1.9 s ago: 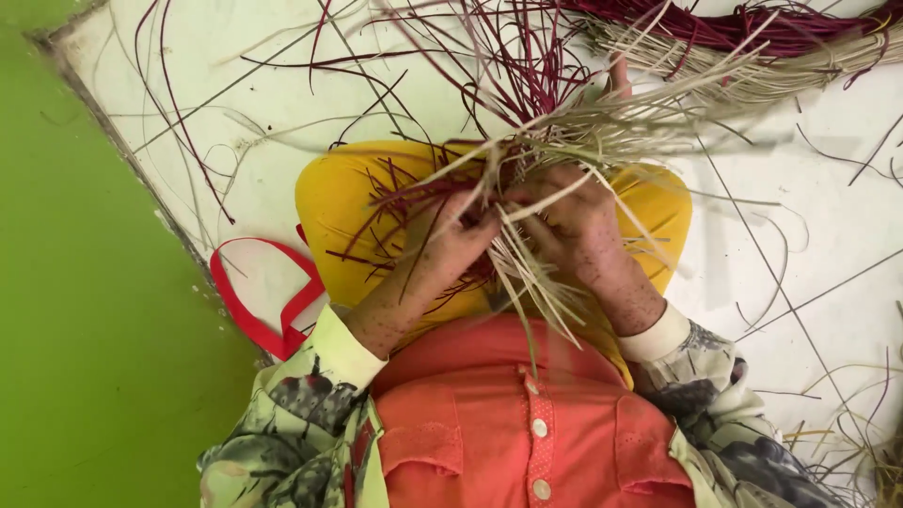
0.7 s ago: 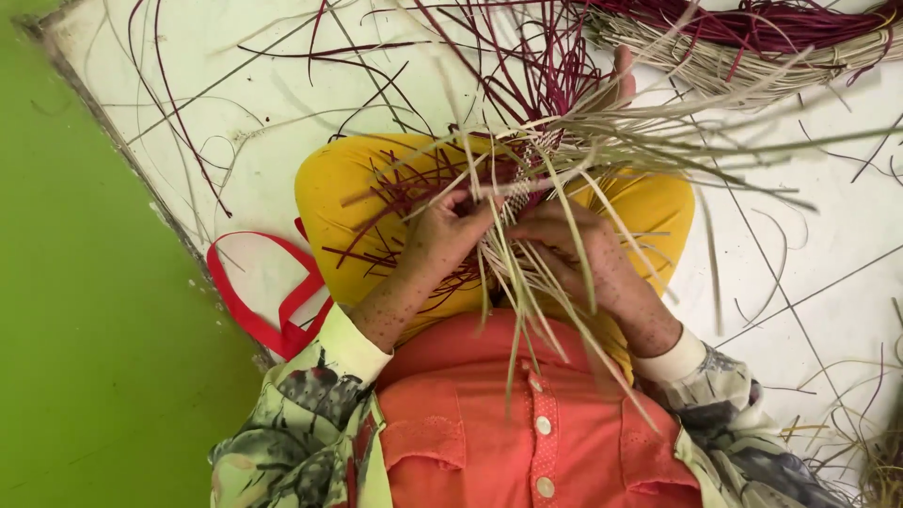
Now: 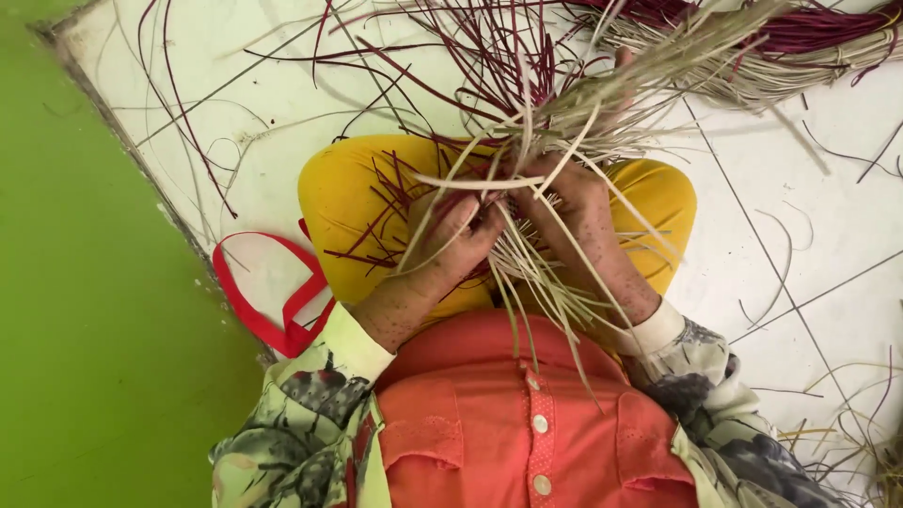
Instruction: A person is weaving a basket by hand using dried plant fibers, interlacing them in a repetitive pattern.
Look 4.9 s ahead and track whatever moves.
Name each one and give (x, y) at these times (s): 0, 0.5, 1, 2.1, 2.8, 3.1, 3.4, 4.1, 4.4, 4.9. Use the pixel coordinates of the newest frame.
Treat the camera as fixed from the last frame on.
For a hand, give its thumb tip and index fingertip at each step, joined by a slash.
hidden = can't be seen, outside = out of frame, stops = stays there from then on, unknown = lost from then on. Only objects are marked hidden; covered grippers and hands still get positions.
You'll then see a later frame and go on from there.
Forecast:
maroon and cream partly woven basket: (508, 195) (514, 199) (518, 201) (523, 198) (519, 200) (523, 195) (514, 190) (537, 196) (561, 207) (548, 204)
left hand: (506, 192)/(500, 193) (504, 211)/(507, 213) (519, 205)/(512, 200) (521, 205)/(517, 197) (523, 221)/(523, 214) (522, 213)/(510, 217) (505, 207)/(502, 203) (534, 207)/(530, 203) (568, 193)/(550, 212) (531, 227)/(520, 224)
right hand: (507, 189)/(508, 175) (532, 206)/(531, 197) (517, 243)/(525, 222) (498, 246)/(500, 266) (519, 234)/(499, 217) (549, 111)/(538, 115) (528, 201)/(516, 193) (552, 202)/(551, 197) (461, 307)/(455, 296) (468, 300)/(444, 267)

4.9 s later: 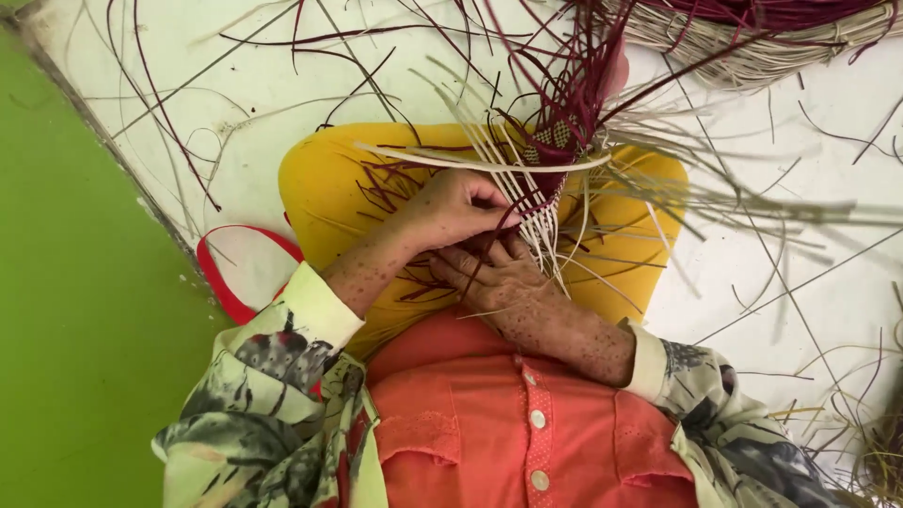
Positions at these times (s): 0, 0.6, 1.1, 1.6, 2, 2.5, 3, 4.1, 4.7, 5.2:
maroon and cream partly woven basket: (539, 195) (530, 196) (529, 195) (527, 196) (524, 195) (524, 194) (526, 196) (521, 193) stops
left hand: (522, 219)/(510, 215) (521, 220)/(510, 225) (514, 242)/(510, 231) (510, 225)/(511, 224) (510, 233)/(510, 230) (524, 223)/(535, 226) (517, 227)/(523, 219) (511, 218)/(516, 205) (509, 217)/(517, 215) (507, 208)/(509, 192)
right hand: (458, 294)/(434, 261) (517, 304)/(497, 282) (518, 246)/(528, 258) (538, 232)/(547, 206) (546, 235)/(549, 203) (516, 218)/(518, 208) (537, 218)/(535, 210) (515, 205)/(521, 204) (533, 221)/(539, 223) (528, 209)/(528, 206)

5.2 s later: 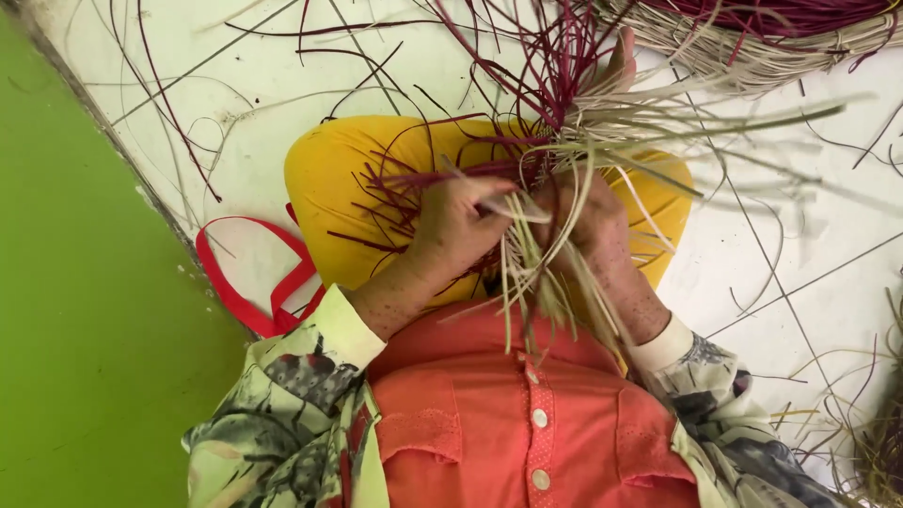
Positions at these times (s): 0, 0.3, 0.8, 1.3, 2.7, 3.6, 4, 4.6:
maroon and cream partly woven basket: (528, 190) (526, 193) (525, 192) (526, 191) (526, 195) (515, 189) (530, 188) (549, 191)
left hand: (516, 205)/(518, 190) (521, 205)/(521, 201) (518, 210)/(521, 194) (512, 216)/(521, 206) (527, 194)/(520, 188) (524, 191)/(517, 185) (536, 196)/(532, 164) (550, 210)/(534, 187)
right hand: (538, 206)/(538, 204) (537, 215)/(534, 212) (523, 199)/(534, 190) (530, 182)/(532, 182) (503, 305)/(484, 300) (534, 182)/(519, 170) (545, 193)/(540, 181) (481, 288)/(478, 282)

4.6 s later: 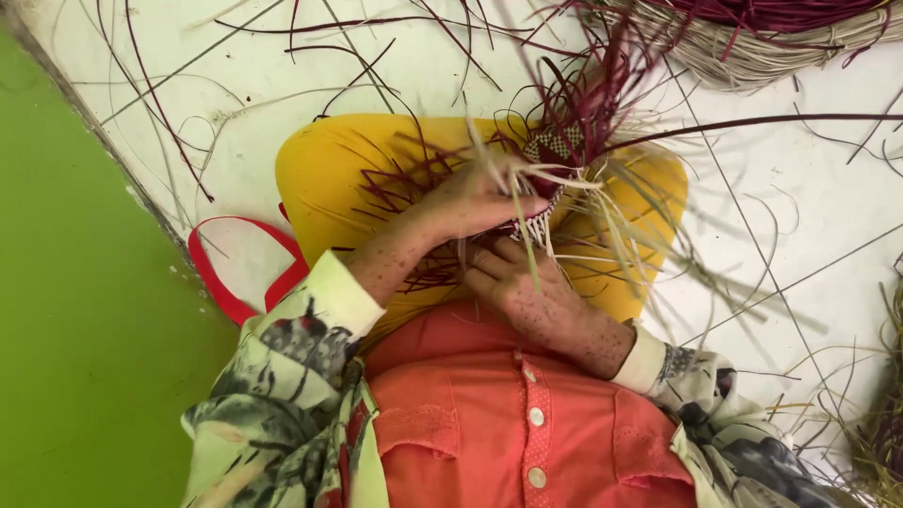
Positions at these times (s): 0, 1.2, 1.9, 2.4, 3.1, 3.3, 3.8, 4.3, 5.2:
maroon and cream partly woven basket: (542, 186) (518, 192) (512, 187) (512, 188) (508, 188) (513, 188) (512, 186) (505, 182) (506, 180)
left hand: (543, 205)/(527, 183) (493, 228)/(497, 225) (492, 208)/(499, 202) (506, 215)/(510, 210) (507, 212)/(509, 212) (505, 212)/(505, 214) (514, 210)/(513, 207) (495, 204)/(499, 201) (496, 192)/(501, 182)
right hand: (475, 285)/(472, 279) (508, 251)/(509, 250) (516, 235)/(524, 182) (502, 202)/(506, 190) (511, 196)/(509, 185) (516, 206)/(511, 186) (506, 196)/(512, 189) (511, 191)/(512, 181) (505, 190)/(508, 170)

